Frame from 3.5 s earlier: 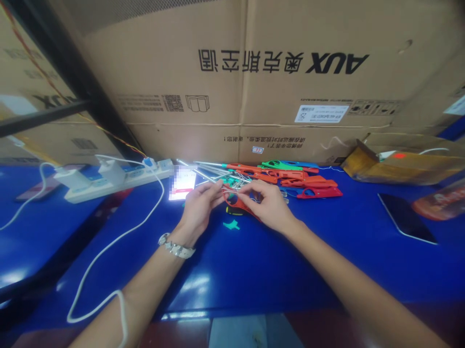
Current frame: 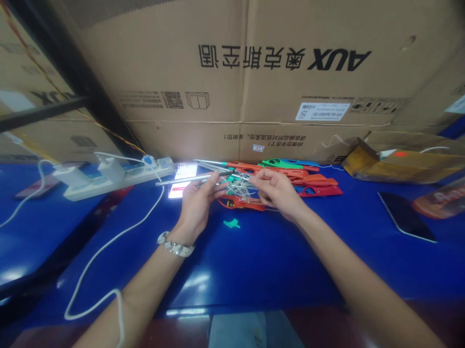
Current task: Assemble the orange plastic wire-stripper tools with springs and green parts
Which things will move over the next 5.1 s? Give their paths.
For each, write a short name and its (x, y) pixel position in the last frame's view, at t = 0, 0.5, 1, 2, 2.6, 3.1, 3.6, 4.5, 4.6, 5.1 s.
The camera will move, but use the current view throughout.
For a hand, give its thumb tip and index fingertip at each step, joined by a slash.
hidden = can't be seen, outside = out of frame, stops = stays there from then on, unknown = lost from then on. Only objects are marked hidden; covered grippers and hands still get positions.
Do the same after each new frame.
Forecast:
orange plastic handle shell: (243, 204) (243, 203) (242, 204) (240, 217) stops
right hand: (248, 177)/(256, 186) (228, 195)/(230, 193) (227, 193)/(225, 190) (224, 186)/(237, 190) (226, 188)/(235, 187) (227, 187)/(227, 191) (226, 190)/(223, 192) (230, 191)/(237, 190) (233, 201)/(241, 196) (236, 183)/(234, 186)

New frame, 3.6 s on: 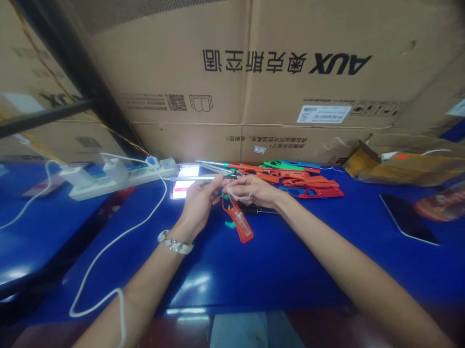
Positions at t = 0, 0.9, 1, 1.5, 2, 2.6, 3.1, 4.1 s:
silver metal tube: (190, 179) (190, 177) (189, 178) (190, 177) (190, 178) (192, 176) (189, 177) (204, 183)
left hand: (227, 176)/(225, 181) (226, 175)/(222, 177) (226, 175)/(222, 178) (224, 176)/(221, 181) (226, 176)/(223, 180) (227, 174)/(223, 175) (222, 172)/(220, 177) (235, 180)/(235, 182)
right hand: (229, 191)/(226, 193) (232, 192)/(239, 191) (235, 202)/(242, 197) (238, 184)/(236, 186) (254, 222)/(256, 216) (256, 190)/(255, 192) (253, 180)/(258, 182) (234, 181)/(234, 191)

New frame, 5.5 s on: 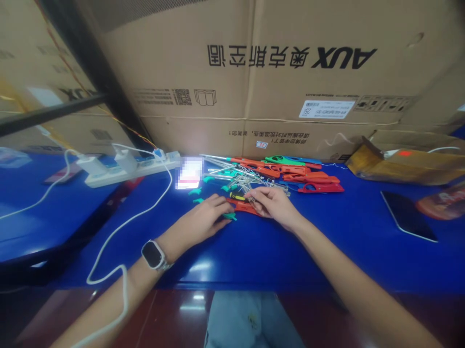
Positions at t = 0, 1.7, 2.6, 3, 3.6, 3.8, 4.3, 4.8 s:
green plastic trigger: (230, 217) (242, 185) (244, 187) (243, 182) (244, 180) (243, 182) (238, 187) (240, 187)
left hand: (230, 219)/(235, 217) (244, 178)/(235, 182) (253, 190)/(252, 190) (247, 180)/(243, 186) (243, 181)/(236, 197) (241, 182)/(232, 198) (239, 184)/(225, 200) (242, 182)/(240, 179)

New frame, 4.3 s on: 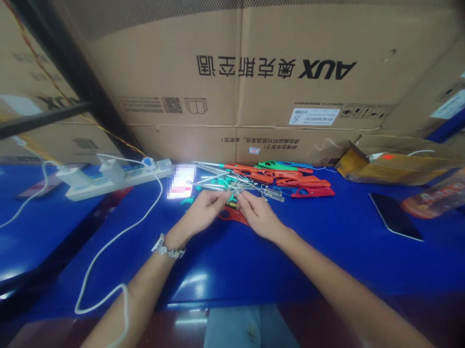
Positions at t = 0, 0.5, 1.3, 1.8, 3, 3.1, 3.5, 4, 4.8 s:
left hand: (234, 193)/(219, 210) (236, 191)/(234, 187) (227, 184)/(226, 189) (229, 182)/(224, 198) (229, 186)/(230, 195) (232, 186)/(234, 191) (239, 193)/(233, 180) (238, 192)/(231, 191) (239, 199)/(231, 196)
right hand: (238, 197)/(240, 211) (240, 190)/(239, 206) (243, 188)/(245, 206) (242, 192)/(246, 209) (242, 196)/(246, 214) (241, 195)/(246, 213) (241, 195)/(247, 209) (239, 194)/(238, 201) (236, 202)/(232, 199)

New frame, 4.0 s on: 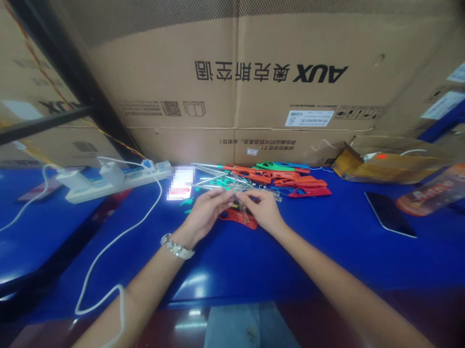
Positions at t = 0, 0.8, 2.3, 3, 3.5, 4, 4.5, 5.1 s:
left hand: (236, 192)/(230, 192) (238, 200)/(230, 197) (228, 213)/(229, 215) (228, 215)/(233, 214) (226, 213)/(228, 215) (222, 212)/(226, 216) (220, 220)/(227, 219) (223, 222)/(233, 216)
right hand: (237, 194)/(236, 201) (235, 202)/(231, 199) (245, 200)/(244, 199) (241, 216)/(237, 213) (242, 217)/(234, 214) (240, 216)/(233, 213) stops

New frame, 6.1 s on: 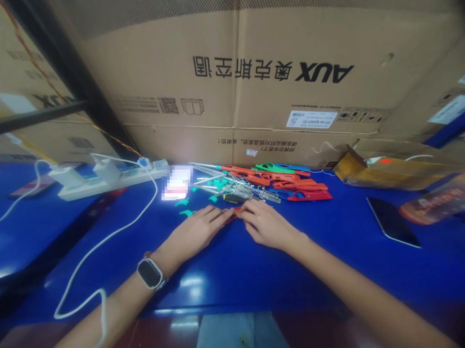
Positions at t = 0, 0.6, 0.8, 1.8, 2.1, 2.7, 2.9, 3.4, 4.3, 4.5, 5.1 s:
silver metal tube: hidden hidden hidden (196, 183) (194, 189) (190, 191) stops
left hand: (223, 226)/(234, 216) (226, 228)/(234, 222) (229, 228)/(239, 221) (211, 195)/(213, 195) (212, 196)/(216, 196) (210, 196)/(216, 196) (210, 196)/(216, 195) (212, 199)/(218, 199) (213, 200)/(219, 201) stops
right hand: (245, 221)/(237, 220) (239, 220)/(240, 224) (236, 198)/(234, 200) (233, 201)/(234, 200) (227, 206)/(230, 207) (226, 199)/(226, 202) (227, 199)/(228, 202) (227, 201)/(227, 205) (227, 204)/(230, 208) (228, 205)/(230, 210) (223, 203)/(227, 208)

